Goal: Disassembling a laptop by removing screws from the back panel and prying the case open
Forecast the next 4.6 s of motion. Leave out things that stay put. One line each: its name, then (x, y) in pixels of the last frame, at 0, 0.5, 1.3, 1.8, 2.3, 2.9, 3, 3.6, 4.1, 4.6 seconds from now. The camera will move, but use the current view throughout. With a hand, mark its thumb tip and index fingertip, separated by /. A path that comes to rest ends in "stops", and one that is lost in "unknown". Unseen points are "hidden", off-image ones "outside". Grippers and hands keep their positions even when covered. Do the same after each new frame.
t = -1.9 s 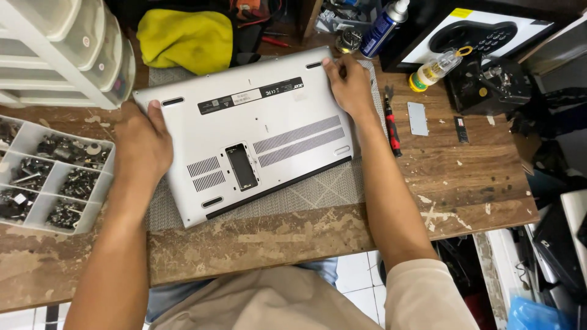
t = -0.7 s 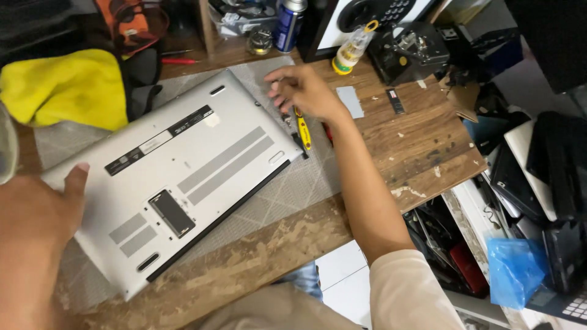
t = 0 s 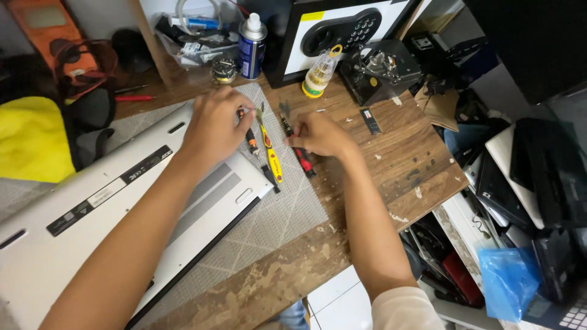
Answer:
red and black screwdriver: (298, 149) (313, 153) (309, 145) (326, 138) (324, 140) (315, 146) (315, 148) (300, 149) (297, 149) (294, 147)
left hand: (250, 119)/(249, 113) (262, 106)/(260, 105) (278, 119)/(282, 119) (272, 120)/(271, 121) (270, 113)/(269, 111) (264, 110)/(262, 106) (267, 109)/(267, 105) (275, 113)/(271, 110) (265, 114)/(269, 101) (263, 115)/(265, 102)
right hand: (289, 143)/(296, 137) (303, 144)/(304, 137) (299, 143)/(292, 135) (311, 132)/(311, 126) (309, 134)/(313, 129) (300, 140)/(304, 133) (299, 140)/(304, 133) (290, 143)/(287, 135) (287, 144)/(284, 136) (287, 143)/(281, 135)

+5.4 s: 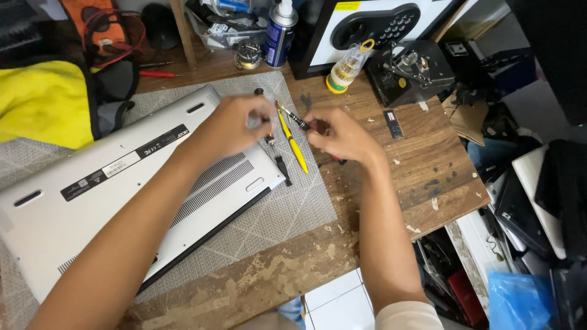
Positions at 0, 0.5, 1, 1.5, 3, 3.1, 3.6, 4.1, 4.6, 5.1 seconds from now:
red and black screwdriver: (316, 132) (332, 161) (320, 168) (315, 164) (310, 197) (307, 198) (301, 202) (294, 210) (288, 219) (282, 208)
left hand: (271, 125)/(276, 112) (272, 158)/(270, 156) (277, 158)/(270, 156) (284, 176)/(265, 159) (283, 173)/(277, 176) (286, 169)/(279, 174) (289, 173)/(275, 177) (286, 182)/(277, 179) (280, 192)/(278, 177) (271, 177)/(274, 173)
right hand: (306, 133)/(301, 127) (317, 162)/(306, 159) (306, 175)/(307, 172) (307, 169)/(304, 167) (293, 194)/(297, 194) (290, 197)/(293, 197) (287, 200)/(285, 197) (275, 200)/(274, 201) (274, 213)/(277, 210) (266, 202)/(272, 199)

